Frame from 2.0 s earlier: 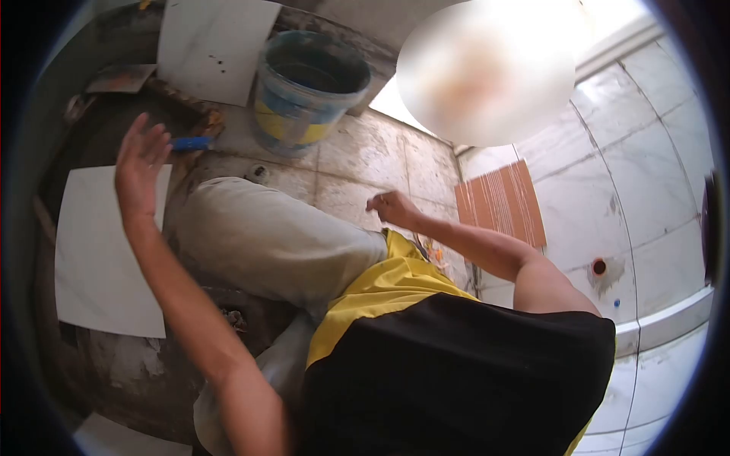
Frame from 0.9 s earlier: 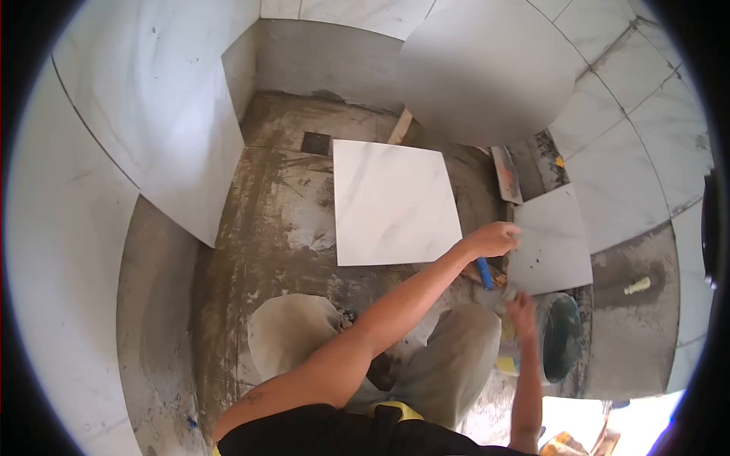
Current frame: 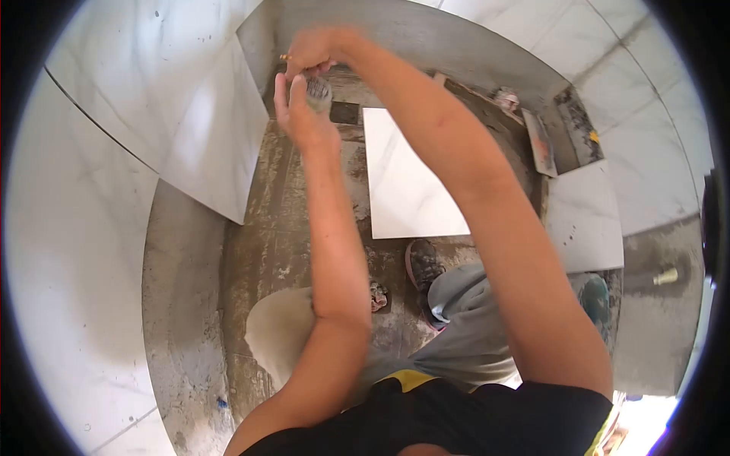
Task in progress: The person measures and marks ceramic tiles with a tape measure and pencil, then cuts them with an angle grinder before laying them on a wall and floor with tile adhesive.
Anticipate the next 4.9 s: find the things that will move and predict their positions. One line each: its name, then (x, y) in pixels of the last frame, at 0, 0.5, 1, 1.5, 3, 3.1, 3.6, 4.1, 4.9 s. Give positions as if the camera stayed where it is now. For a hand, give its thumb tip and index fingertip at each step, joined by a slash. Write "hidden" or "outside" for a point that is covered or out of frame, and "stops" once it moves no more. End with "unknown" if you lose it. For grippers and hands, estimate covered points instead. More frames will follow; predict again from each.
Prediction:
green tape measure: (317, 92) (276, 139) (225, 315) (230, 315) (284, 93) (281, 95) (281, 100) (284, 101) (259, 80)
yellow pencil: (285, 57) (269, 124) (298, 59) (285, 84) (294, 73) (291, 75) (289, 80) (292, 82) hidden
left hand: (301, 80)/(288, 71) (293, 135)/(261, 135) (215, 324)/(216, 328) (208, 325)/(214, 332) (177, 175)/(166, 184) (176, 176)/(166, 184) (199, 194)/(188, 205) (199, 188)/(189, 197) (199, 188)/(192, 203)
right hand: (291, 80)/(306, 77) (279, 142)/(281, 139) (283, 69)/(281, 68) (276, 89)/(274, 90) (296, 53)/(288, 61) (293, 55)/(285, 62) (290, 60)/(282, 69) (292, 61)/(285, 69) (251, 42)/(248, 49)

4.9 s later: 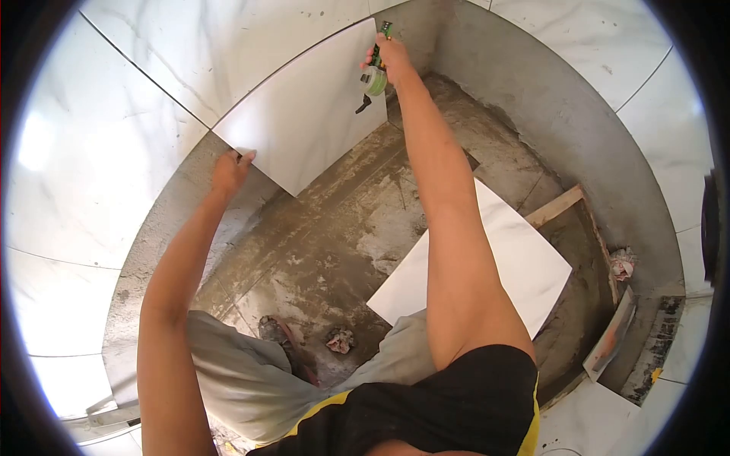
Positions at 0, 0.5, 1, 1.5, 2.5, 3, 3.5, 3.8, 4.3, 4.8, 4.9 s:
green tape measure: (373, 80) (361, 70) (364, 68) (368, 71) (366, 69) (371, 78) (356, 119) (310, 157) (201, 295) (244, 250) (249, 247)
left hand: (254, 151)/(246, 158) (253, 152)/(241, 164) (252, 152)/(242, 164) (252, 152)/(243, 162) (253, 152)/(246, 160) (251, 150)/(244, 162) (291, 148)/(290, 148) (324, 134)/(322, 134) (205, 283)/(206, 289) (257, 236)/(255, 245) (263, 232)/(262, 242)
right hand: (381, 35)/(375, 41) (374, 31)/(367, 37) (377, 29)/(370, 35) (378, 30)/(369, 36) (376, 29)/(369, 35) (382, 36)/(375, 40) (366, 73)/(360, 75) (331, 96)/(325, 106) (442, 110)/(439, 112) (354, 138)/(357, 140) (352, 140)/(355, 142)

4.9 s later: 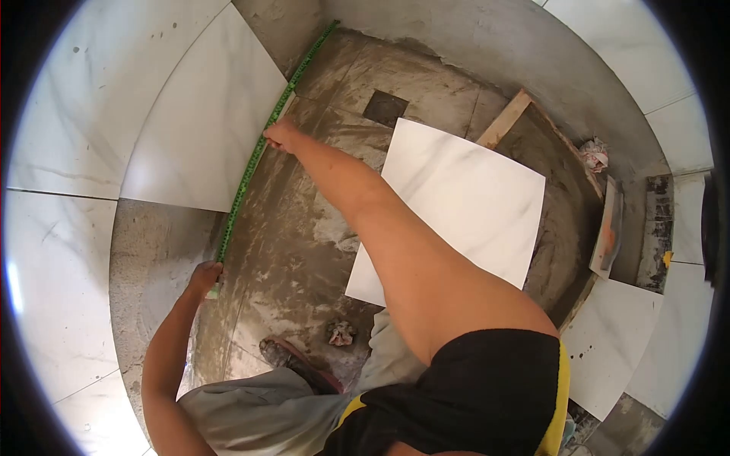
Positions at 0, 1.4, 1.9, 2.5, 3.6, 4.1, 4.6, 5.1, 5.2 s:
green tape measure: (212, 287) (205, 271) (197, 272) (137, 298) (125, 291) stops
left hand: (220, 265)/(223, 274) (209, 250)/(213, 259) (198, 254)/(201, 262) (132, 268)/(136, 279) (121, 258)/(121, 269) stops
right hand: (264, 133)/(268, 134) (259, 128)/(264, 132) (248, 118)/(255, 124) (195, 76)/(203, 89) (187, 63)/(194, 74) stops

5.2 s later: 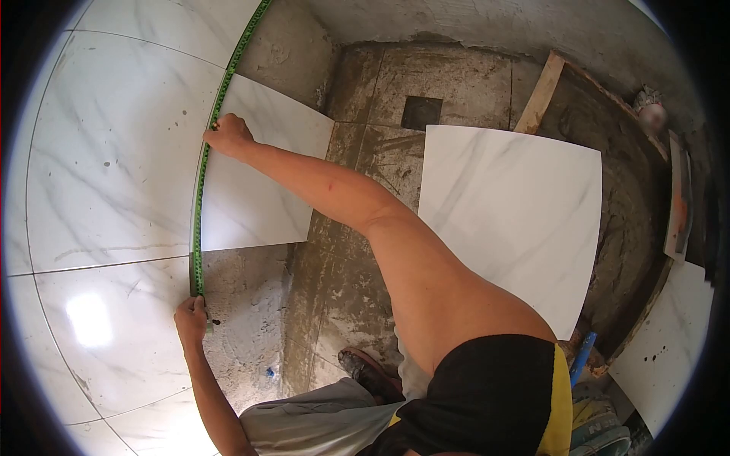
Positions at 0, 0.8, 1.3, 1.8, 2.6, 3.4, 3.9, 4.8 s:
green tape measure: (203, 323) (204, 322) (203, 324) (204, 322) (203, 323) (268, 305) (279, 301) (286, 299)
left hand: (198, 298)/(200, 306) (198, 298)/(201, 306) (198, 299)/(200, 304) (199, 299)/(200, 304) (199, 302)/(201, 307) (267, 288)/(269, 292) (281, 282)/(283, 289) (287, 281)/(288, 288)
right hand: (208, 137)/(218, 141) (209, 135)/(221, 139) (206, 135)/(221, 138) (203, 134)/(220, 137) (211, 134)/(221, 138) (291, 153)/(296, 157) (306, 157)/(312, 159) (311, 154)/(316, 155)

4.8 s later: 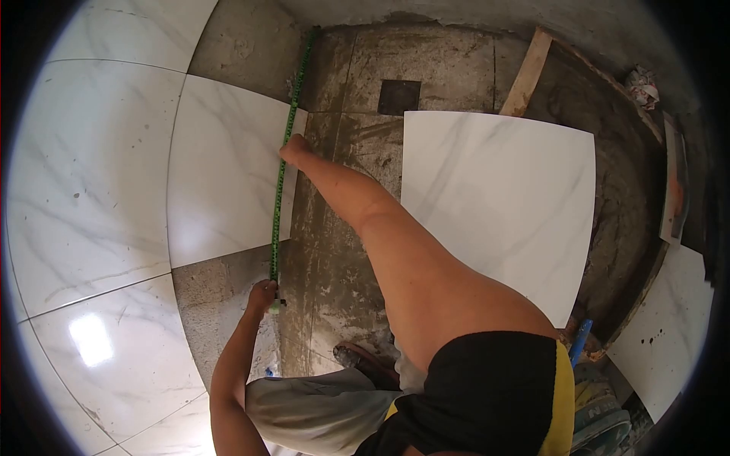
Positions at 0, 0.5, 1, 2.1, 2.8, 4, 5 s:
green tape measure: (274, 302) (285, 294) (316, 243) (363, 292) (364, 290) (361, 299) (357, 304)
yellow pencil: hidden hidden (542, 181) (527, 325) (549, 321) (550, 340) (544, 336)
left hand: (274, 283)/(276, 289) (287, 271)/(294, 280) (349, 235)/(344, 240) (382, 299)/(382, 297) (379, 301)/(384, 294) (381, 296)/(376, 291) (379, 302)/(382, 296)
right hand: (285, 150)/(290, 150) (273, 100)/(280, 105) (528, 207)/(528, 200) (511, 322)/(515, 318) (537, 320)/(541, 316) (545, 338)/(544, 333) (533, 334)/(533, 333)

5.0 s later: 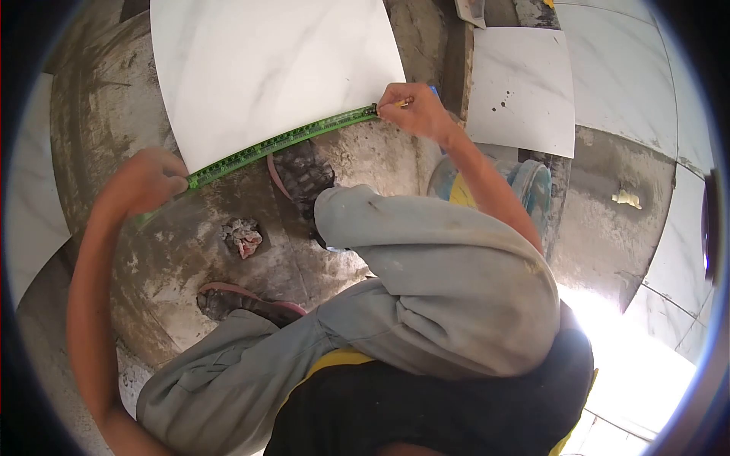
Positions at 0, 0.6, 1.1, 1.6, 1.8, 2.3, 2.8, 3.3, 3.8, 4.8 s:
green tape measure: (151, 210) (101, 32) (113, 14) (120, 6) stops
yellow pencil: (400, 104) outside outside outside outside outside outside outside outside outside
left hand: (176, 186)/(176, 182) (126, 2)/(125, 7) outside outside outside outside outside outside outside outside
right hand: (386, 109)/(384, 111) outside outside outside outside outside outside outside outside outside

